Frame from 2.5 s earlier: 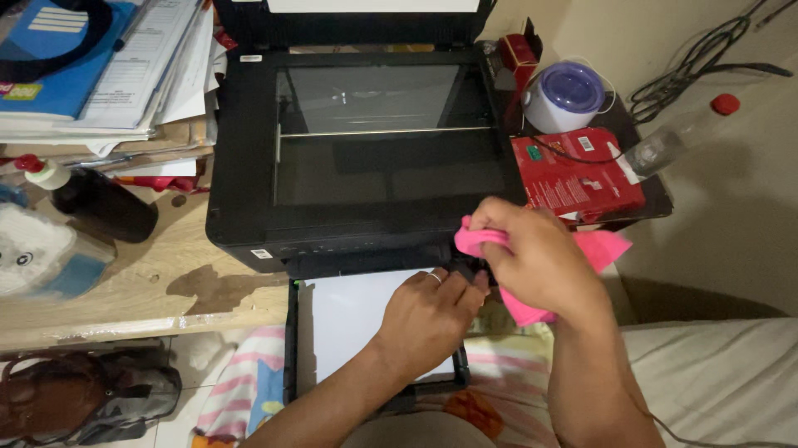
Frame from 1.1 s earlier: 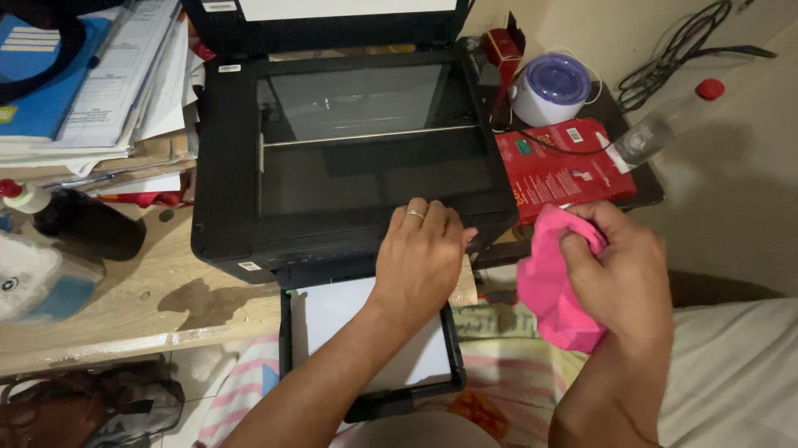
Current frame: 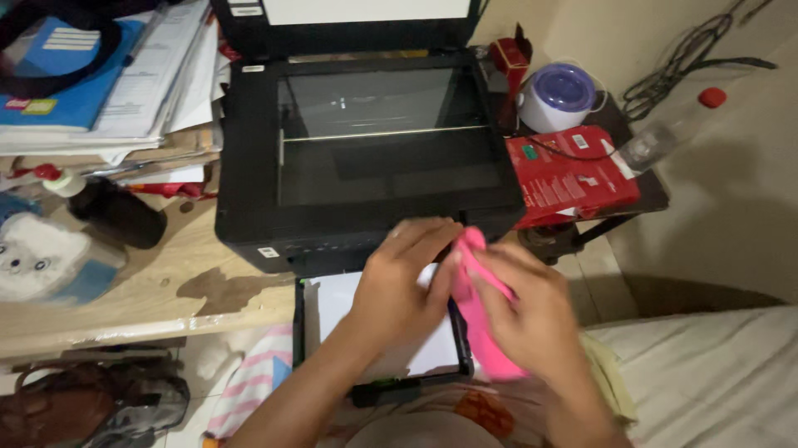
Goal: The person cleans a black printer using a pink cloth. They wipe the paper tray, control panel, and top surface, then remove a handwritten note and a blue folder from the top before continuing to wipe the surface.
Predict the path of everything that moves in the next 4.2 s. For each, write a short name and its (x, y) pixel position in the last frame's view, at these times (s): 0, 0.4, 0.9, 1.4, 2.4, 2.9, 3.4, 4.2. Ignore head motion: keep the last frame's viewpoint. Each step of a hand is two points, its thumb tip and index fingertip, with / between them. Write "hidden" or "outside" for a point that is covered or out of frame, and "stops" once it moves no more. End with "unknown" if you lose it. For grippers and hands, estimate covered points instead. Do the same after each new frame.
pink cloth: (484, 305) (419, 364) (404, 323) (404, 336) (510, 373) (494, 357) (494, 349) (539, 282)
black printer paper tray: (380, 333) (380, 333) (380, 333) (372, 338) (379, 313) (376, 288) (376, 284) (372, 273)
left hand: (457, 259)/(460, 225) (401, 359)/(398, 330) (359, 324)/(350, 308) (394, 403)/(368, 367) (391, 393)/(367, 346) (351, 295)/(330, 234) (346, 287)/(329, 230) (365, 285)/(330, 229)
right hand: (484, 281)/(468, 252) (452, 326)/(440, 311) (419, 270)/(417, 253) (394, 279)/(416, 289) (514, 310)/(520, 316) (496, 303)/(508, 310) (497, 296)/(507, 300) (566, 248)/(580, 232)

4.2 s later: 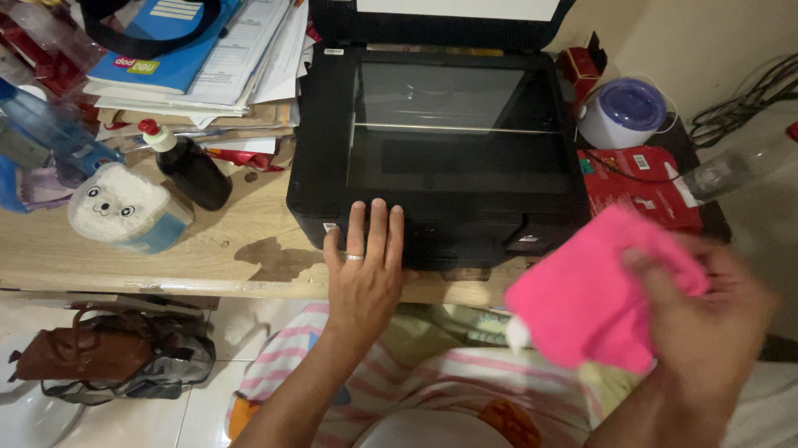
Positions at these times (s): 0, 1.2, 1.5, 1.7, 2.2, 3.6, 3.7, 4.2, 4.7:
pink cloth: (598, 292) (551, 239) (557, 232) (497, 225) (475, 222) (441, 207) (438, 205) (355, 187) (354, 176)
left hand: (416, 269)/(396, 209) (459, 266)/(446, 207) (417, 253)/(382, 208) (389, 235)/(358, 204) (376, 233)/(354, 203) (496, 241)/(476, 184) (490, 236)/(475, 178) (376, 181)/(372, 157) (359, 169)/(353, 135)
right hand: (635, 262)/(652, 248) (518, 256)/(515, 208) (528, 238)/(542, 191) (455, 242)/(461, 191) (437, 236)/(443, 184) (554, 155)/(569, 145) (555, 146)/(577, 132) (548, 143)/(571, 139) (547, 150)/(572, 137)

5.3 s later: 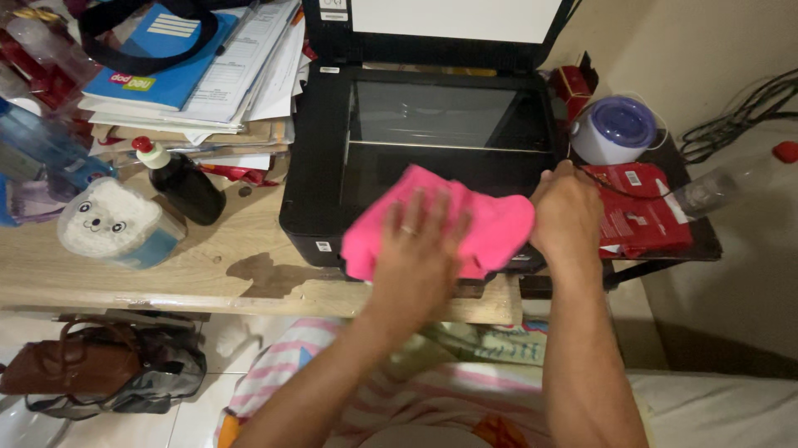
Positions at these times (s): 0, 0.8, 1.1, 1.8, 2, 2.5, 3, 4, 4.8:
pink cloth: (434, 227) (391, 284) (409, 285) (400, 291) (404, 289) (436, 291) (427, 293) (433, 287) (444, 285)
left hand: (451, 260)/(462, 213) (403, 302)/(387, 255) (422, 285)/(424, 254) (431, 291)/(397, 248) (440, 278)/(420, 248) (492, 298)/(456, 239) (370, 322)/(381, 260) (434, 292)/(432, 249) (456, 300)/(446, 251)
right hand: (547, 171)/(553, 183) (543, 171)/(555, 182) (542, 172)/(555, 183) (542, 172)/(554, 180) (541, 172)/(554, 180) (542, 173)/(556, 180) (542, 175)/(558, 176) (541, 174)/(558, 174) (538, 175)/(560, 168)

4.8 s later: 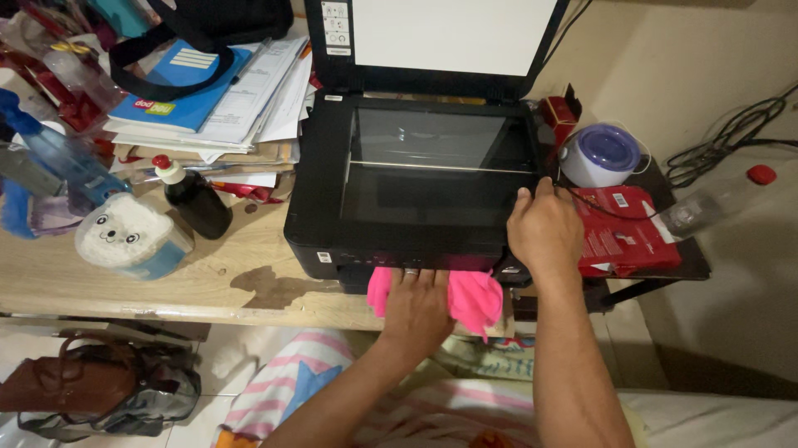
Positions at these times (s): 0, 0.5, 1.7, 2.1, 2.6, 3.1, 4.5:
pink cloth: (436, 296) (405, 297) (427, 304) (409, 297) (441, 300) (446, 302) (488, 305)
left hand: (449, 311)/(439, 263) (405, 298)/(404, 266) (343, 285)/(332, 305) (333, 277)/(333, 305) (336, 274)/(336, 308) (339, 277)/(338, 308) (376, 297)/(370, 301)
right hand: (523, 190)/(544, 184) (521, 190)/(537, 193) (360, 319)/(389, 264) (354, 310)/(353, 265) (387, 304)/(393, 261) (386, 309)/(399, 261) (455, 300)/(461, 277)

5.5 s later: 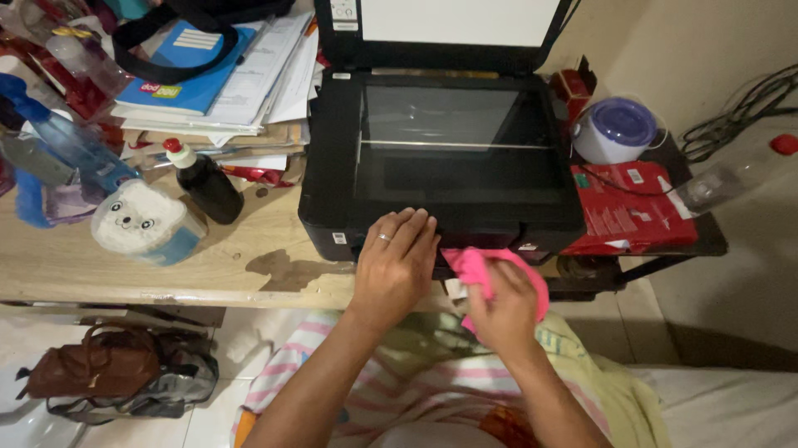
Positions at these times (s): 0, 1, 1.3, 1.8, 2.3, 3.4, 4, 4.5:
pink cloth: (496, 284) (549, 232) (537, 234) (544, 238) (495, 237) (393, 239) (347, 222) (339, 222)
left hand: (436, 240)/(433, 219) (412, 235)/(408, 208) (411, 237)/(409, 209) (353, 245)/(357, 212) (349, 244)/(353, 214) (347, 219)/(347, 192) (460, 239)/(392, 201) (390, 202)/(370, 159)
right hand: (478, 282)/(480, 262) (513, 244)/(525, 201) (500, 250)/(509, 208) (512, 239)/(528, 198) (460, 255)/(464, 208) (432, 221)/(435, 201) (501, 178)/(507, 181) (508, 194)/(509, 191)

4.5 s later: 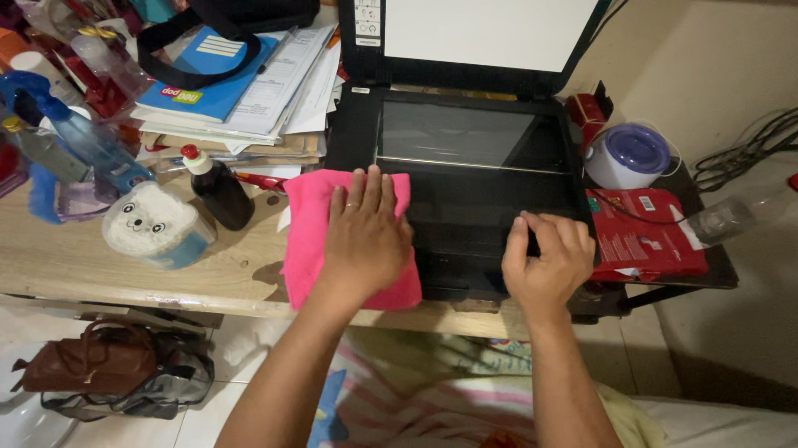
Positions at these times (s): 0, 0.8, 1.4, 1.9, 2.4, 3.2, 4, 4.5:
pink cloth: (349, 239) (341, 231) (347, 228) (370, 224) (411, 229) (350, 211) (359, 215) (337, 227)
left hand: (401, 221)/(384, 177) (403, 234)/(391, 205) (404, 240)/(391, 208) (427, 248)/(420, 219) (478, 247)/(463, 205) (393, 214)/(374, 187) (411, 224)/(403, 198) (360, 209)/(346, 176)
right hand: (521, 221)/(523, 217) (524, 227)/(524, 223) (524, 228)/(523, 224) (524, 230)/(524, 225) (540, 234)/(541, 224) (546, 238)/(549, 225) stops

